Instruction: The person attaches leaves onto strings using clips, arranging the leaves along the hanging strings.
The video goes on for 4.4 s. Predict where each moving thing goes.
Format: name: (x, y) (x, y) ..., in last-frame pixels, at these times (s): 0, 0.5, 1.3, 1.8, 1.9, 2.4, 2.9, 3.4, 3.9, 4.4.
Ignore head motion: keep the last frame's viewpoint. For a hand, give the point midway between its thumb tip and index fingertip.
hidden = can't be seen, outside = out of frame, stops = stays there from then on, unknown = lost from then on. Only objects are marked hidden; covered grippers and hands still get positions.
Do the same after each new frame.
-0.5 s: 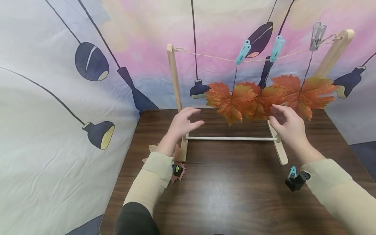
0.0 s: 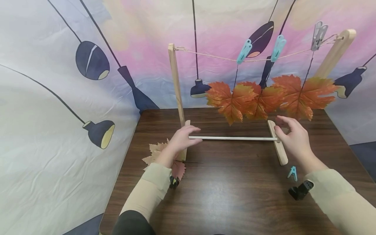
orange maple leaf with pale underside: (157, 155) (157, 155) (157, 155) (165, 158) (165, 159) (168, 157) (166, 158) (162, 155) (162, 152) (167, 155)
left hand: (196, 136) (193, 150) (189, 164) (187, 166) (187, 166) (184, 166) (180, 168) (175, 169) (174, 171) (173, 175)
right hand: (273, 122) (281, 129) (285, 153) (286, 155) (286, 155) (289, 157) (290, 158) (290, 159) (291, 161) (291, 165)

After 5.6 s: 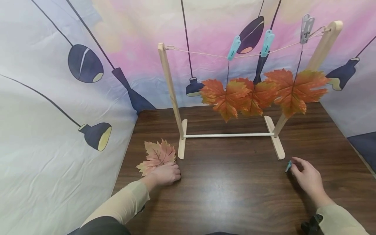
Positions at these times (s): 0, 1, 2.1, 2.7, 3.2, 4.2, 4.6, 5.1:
orange maple leaf with pale underside: (158, 157) (160, 162) (159, 170) stops
turquoise plastic clothespin: (289, 166) (291, 167) (290, 167) (288, 167) (284, 168) (282, 171) stops
left hand: (172, 178) (177, 177) (183, 177) (183, 178) (184, 178) stops
right hand: (290, 163) (287, 170) (285, 170) (283, 172) (280, 173) (278, 174) stops

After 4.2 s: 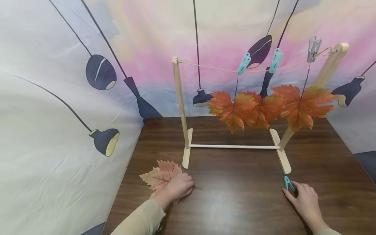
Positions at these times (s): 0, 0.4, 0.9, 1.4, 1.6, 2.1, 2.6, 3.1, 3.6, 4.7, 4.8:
orange maple leaf with pale underside: (162, 178) (162, 178) (164, 179) (164, 179) (164, 179) (162, 184) (161, 186) (161, 186) (161, 186) (162, 189) (163, 193)

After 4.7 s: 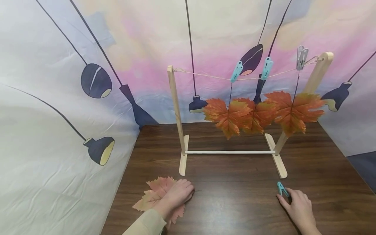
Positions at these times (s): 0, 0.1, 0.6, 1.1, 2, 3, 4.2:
turquoise plastic clothespin: (282, 189) (282, 189) (282, 189) (282, 189) (282, 189) (280, 189) (271, 192)
left hand: (188, 191) (188, 191) (185, 192) (186, 192) (181, 193) stops
right hand: (278, 194) (278, 194) (279, 193) (279, 193) (279, 194) (277, 195) (268, 197)

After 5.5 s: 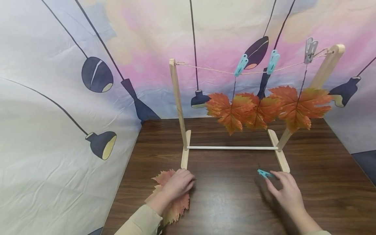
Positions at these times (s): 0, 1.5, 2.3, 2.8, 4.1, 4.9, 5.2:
orange maple leaf with pale underside: (169, 198) (176, 197) (173, 196) (178, 197) (179, 206) (198, 193) (200, 190)
turquoise plastic clothespin: (264, 174) (261, 187) (263, 189) (262, 184) (256, 176) (256, 172) (255, 172)
left hand: (189, 181) (203, 198) (199, 196) (203, 193) (198, 191) (194, 178) (193, 175)
right hand: (266, 178) (261, 190) (261, 191) (263, 188) (258, 178) (259, 175) (257, 175)

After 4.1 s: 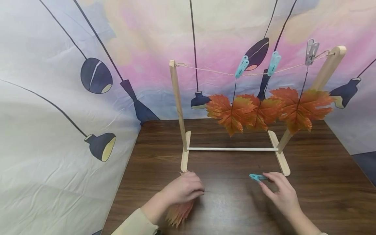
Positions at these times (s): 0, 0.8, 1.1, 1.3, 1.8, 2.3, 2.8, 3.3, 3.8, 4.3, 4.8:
orange maple leaf with pale underside: (179, 209) (199, 195) (200, 192) (203, 198) (201, 211) (196, 212) (189, 215) (186, 216) (184, 212) (183, 213) (181, 215)
turquoise plastic clothespin: (257, 178) (256, 174) (256, 174) (255, 175) (253, 180) (256, 182) (256, 183) (256, 187) stops
left hand: (199, 193) (194, 180) (193, 177) (195, 184) (199, 194) (193, 194) (189, 194) (187, 192) (184, 187) (183, 187) (180, 189)
right hand: (259, 180) (259, 177) (258, 177) (257, 178) (255, 182) (257, 184) (258, 185) (257, 189) stops

